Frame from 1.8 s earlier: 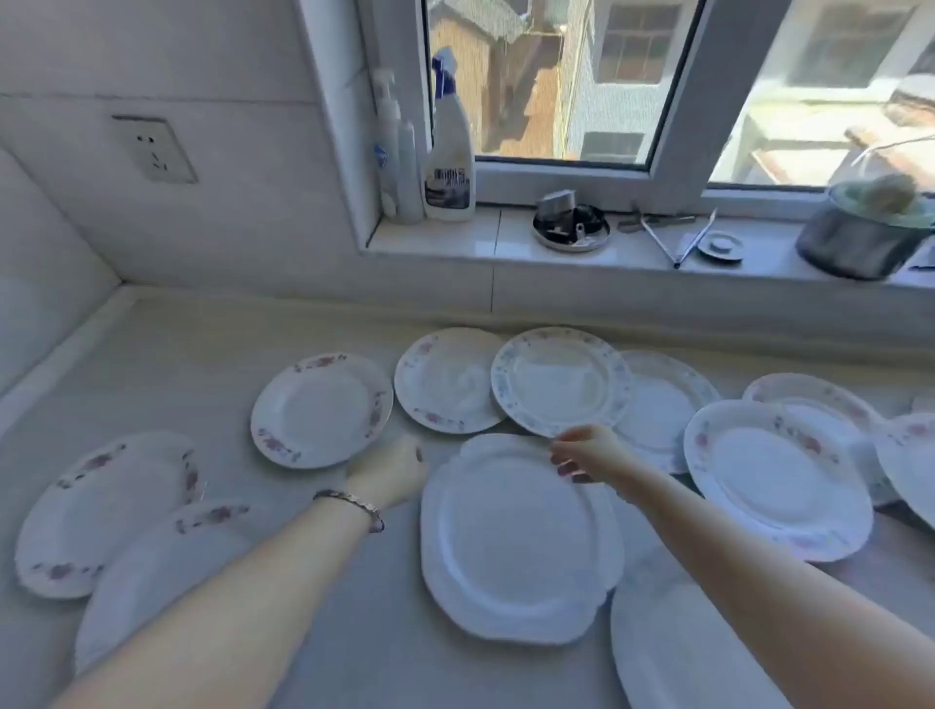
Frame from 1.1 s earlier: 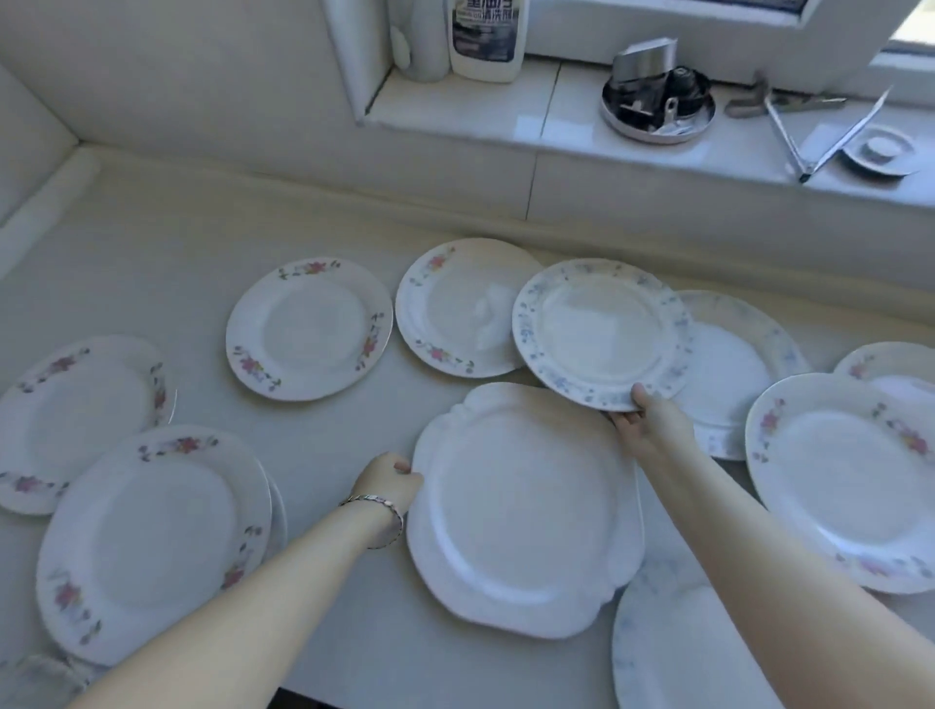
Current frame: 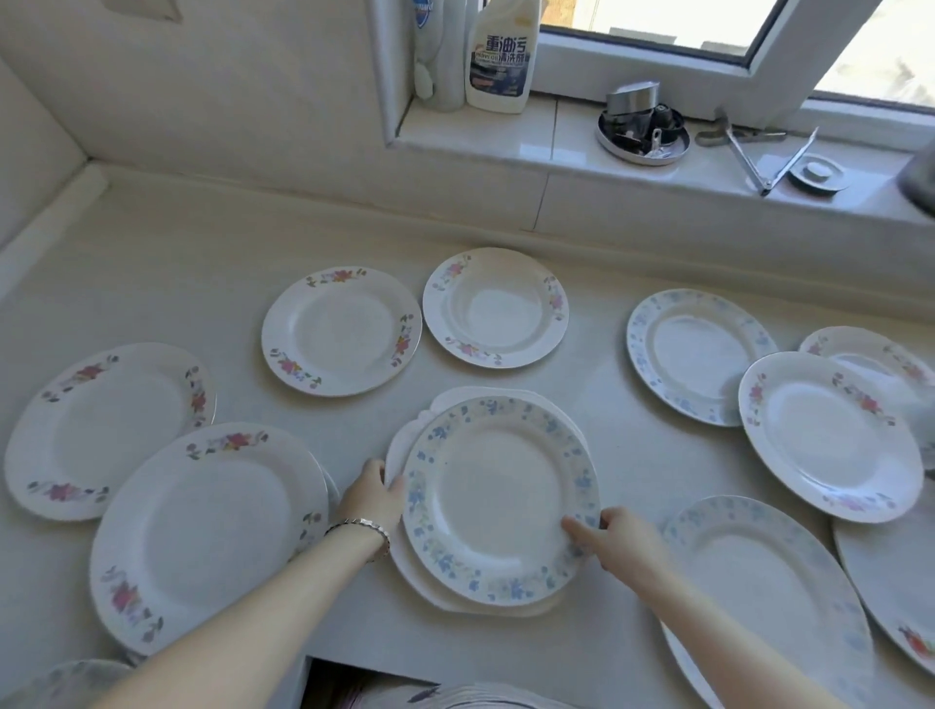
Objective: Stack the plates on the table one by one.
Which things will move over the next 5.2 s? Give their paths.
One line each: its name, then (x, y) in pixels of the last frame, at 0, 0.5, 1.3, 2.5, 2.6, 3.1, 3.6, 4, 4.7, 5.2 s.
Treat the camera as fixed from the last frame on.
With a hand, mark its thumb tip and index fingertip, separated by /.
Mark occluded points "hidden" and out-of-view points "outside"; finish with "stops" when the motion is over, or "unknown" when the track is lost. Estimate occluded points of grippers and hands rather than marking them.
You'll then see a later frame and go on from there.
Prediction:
pink flower plate: (495, 307) (495, 307) (515, 320) (501, 498) (502, 496) (499, 499) (499, 499) (499, 499) hidden hidden
pink flower plate: (209, 537) (209, 537) (209, 537) (209, 537) (209, 537) (217, 533) (212, 516) (205, 505) (514, 514) (501, 498)
left hand: (400, 473)/(391, 478) (419, 483)/(400, 435) (404, 405)/(416, 421) (415, 490)/(400, 506) (416, 490)/(407, 511) (247, 597)/(243, 595) (222, 612)/(232, 584) (203, 568)/(207, 554) (419, 544)/(416, 548) (408, 516)/(392, 507)
right hand: (564, 517)/(584, 551) (554, 372)/(550, 389) (599, 349)/(598, 341) (586, 495)/(574, 499) (585, 488)/(580, 482) (558, 480)/(559, 453) (508, 501)/(498, 482) (497, 490)/(482, 473) (574, 507)/(595, 479) (563, 493)/(592, 466)

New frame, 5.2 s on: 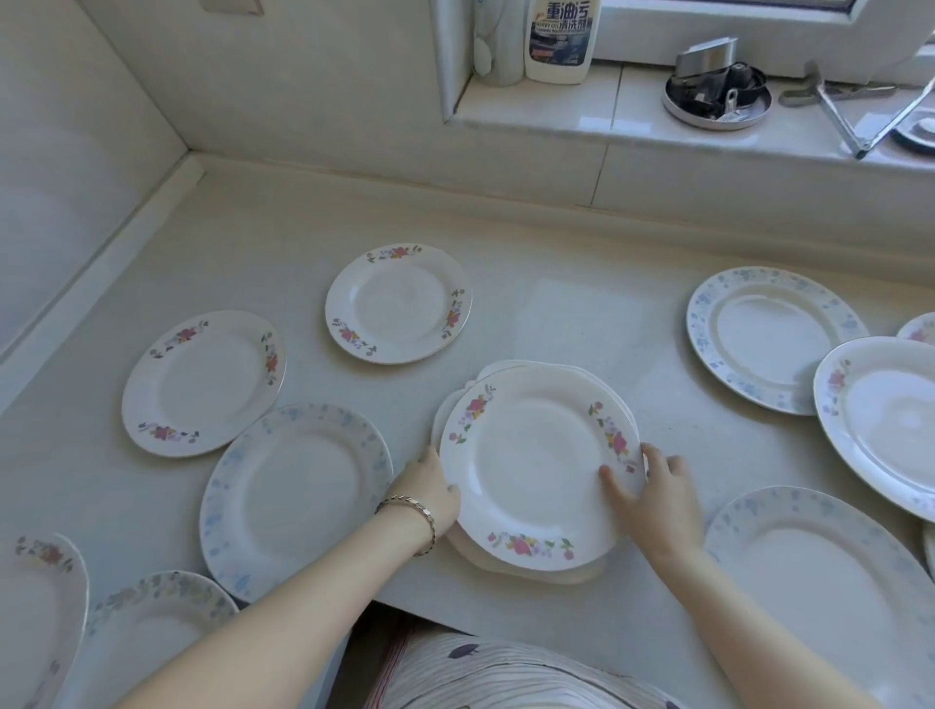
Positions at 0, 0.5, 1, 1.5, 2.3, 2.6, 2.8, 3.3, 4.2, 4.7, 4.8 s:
blue floral rim plate: (297, 500) (297, 500) (281, 502) (321, 467) (542, 461) (541, 463) (538, 463) (538, 463) (538, 463) hidden hidden
pink flower plate: (397, 303) (397, 303) (397, 303) (397, 303) (397, 303) (397, 303) (396, 303) (419, 312) (543, 469) (545, 460) (544, 460)
left hand: (450, 477)/(436, 468) (461, 458)/(461, 437) (244, 510)/(211, 509) (276, 464)/(275, 482) (457, 441)/(444, 448) (405, 380)/(410, 383) (386, 342)/(393, 342) (393, 366)/(397, 348) (459, 485)/(444, 489) unknown
right hand: (606, 469)/(639, 446) (618, 463)/(636, 429) (375, 485)/(395, 462) (430, 424)/(428, 434) (608, 469)/(629, 463) (597, 462)/(633, 443) (595, 458)/(635, 441) (611, 450)/(642, 434) (621, 473)/(646, 458) (613, 463)/(640, 453) (612, 462)/(639, 456)

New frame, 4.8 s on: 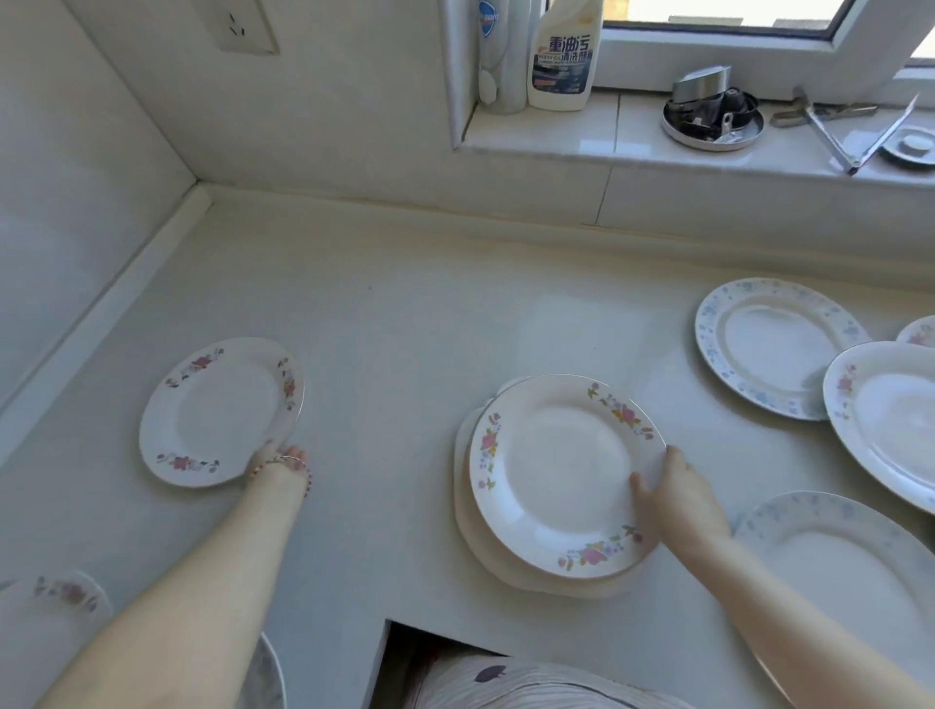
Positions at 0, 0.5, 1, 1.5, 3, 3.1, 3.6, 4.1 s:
pink flower plate: (231, 410) (272, 411) (570, 438) (576, 487) (563, 477) (563, 477) (563, 477) hidden
pink flower plate: (896, 424) (896, 424) (896, 424) (896, 424) outside outside (681, 467) (593, 481)
right hand: (636, 475)/(661, 467) (638, 471)/(663, 464) (690, 416)/(663, 421) (653, 482)/(667, 468) (898, 472)/(906, 458) (901, 481)/(901, 463) (733, 513)/(723, 490) (656, 520)/(666, 535)

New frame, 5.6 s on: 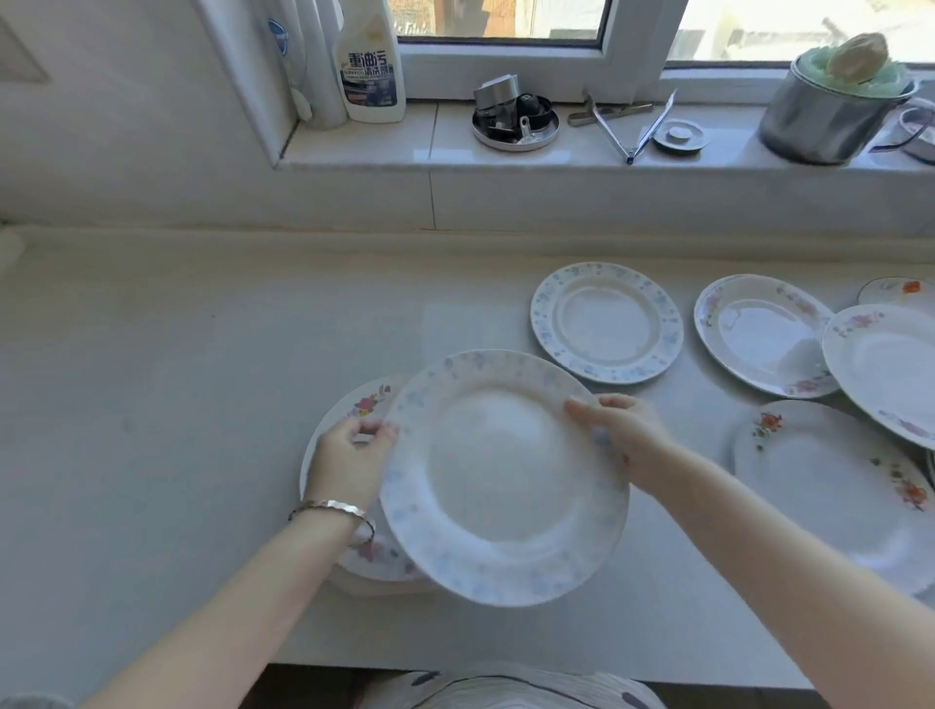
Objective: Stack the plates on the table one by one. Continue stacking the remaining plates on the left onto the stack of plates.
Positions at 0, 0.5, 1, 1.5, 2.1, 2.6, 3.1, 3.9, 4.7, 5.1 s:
blue floral rim plate: (504, 477) (391, 479) (392, 469) (380, 462) (380, 462) hidden hidden hidden hidden hidden
blue floral rim plate: (606, 323) (606, 323) (606, 323) (603, 320) (464, 383) (399, 472) (399, 477) (403, 476) (298, 517) (298, 517)
left hand: (389, 420)/(392, 435) (328, 433)/(312, 431) (351, 434)/(310, 409) (338, 449)/(315, 407) (343, 386)/(359, 403) (329, 477)/(312, 500) (298, 455)/(296, 448) (284, 472)/(305, 480) outside outside
right hand: (560, 410)/(566, 412) (475, 437)/(495, 436) (473, 436)/(495, 429) (605, 359)/(604, 369) (540, 437)/(529, 410) (479, 471)/(491, 494) (472, 417)/(494, 399) (473, 415)/(472, 393) outside/(91, 678) outside

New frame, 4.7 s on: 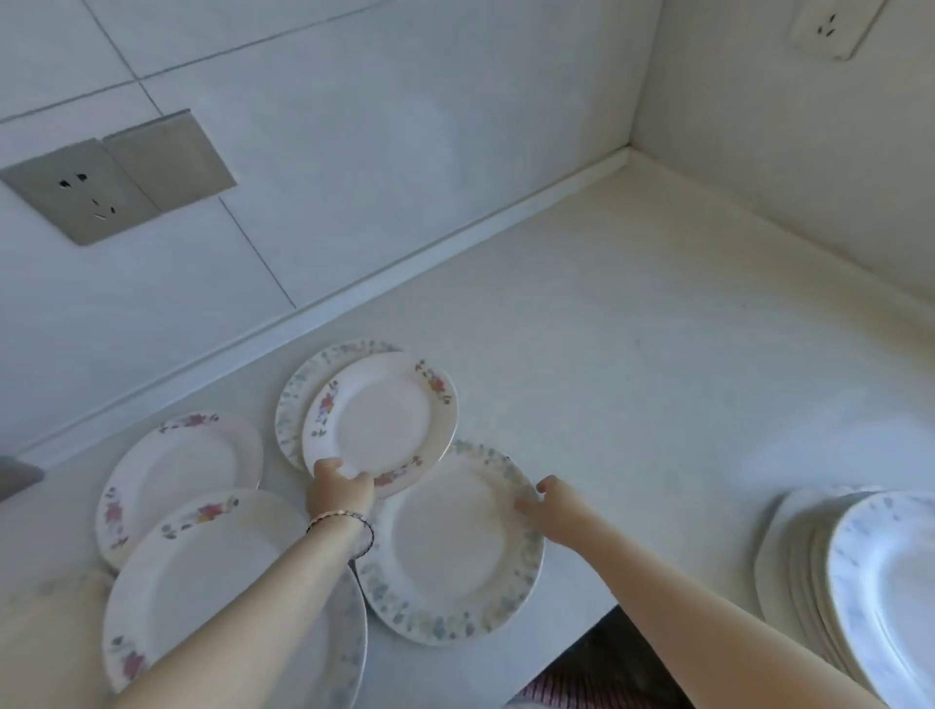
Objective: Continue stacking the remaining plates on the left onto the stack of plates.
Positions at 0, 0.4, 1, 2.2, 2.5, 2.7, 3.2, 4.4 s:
blue-green floral rim plate: (449, 541) (441, 537) (611, 508) outside outside outside outside hidden
pink flower plate: (380, 424) (370, 418) (465, 390) outside outside outside outside outside
left hand: (361, 480)/(343, 467) (355, 479)/(355, 483) (422, 457)/(416, 446) (727, 497)/(735, 489) (753, 507)/(766, 497) (859, 565)/(873, 556) (892, 629)/(862, 607) (863, 495)/(920, 515)
right hand: (515, 496)/(536, 492) (517, 505)/(530, 512) (697, 490)/(709, 508) outside outside outside outside outside

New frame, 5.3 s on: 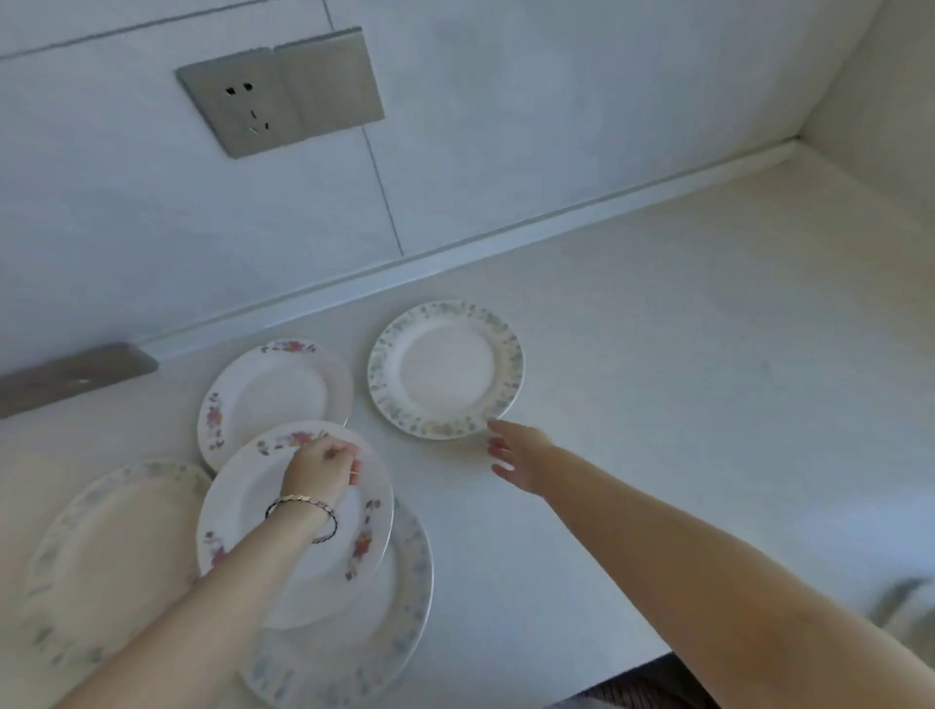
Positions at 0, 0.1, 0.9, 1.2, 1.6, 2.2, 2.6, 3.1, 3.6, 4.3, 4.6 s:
blue-green floral rim plate: (446, 368) (448, 370) (536, 404) (616, 403) outside outside outside outside outside hidden hidden
pink flower plate: (295, 523) (295, 523) (298, 532) (378, 504) (672, 476) outside outside outside outside outside outside
left hand: (342, 453)/(360, 457) (330, 456)/(348, 456) (362, 449)/(339, 443) (395, 393)/(354, 394) (593, 384)/(571, 423) (836, 403)/(811, 464) (825, 410)/(804, 469) outside/(924, 531) outside outside outside
right hand: (479, 424)/(478, 430) (469, 400)/(471, 407) (576, 430)/(578, 431) (680, 442)/(677, 440) outside outside outside outside outside outside outside

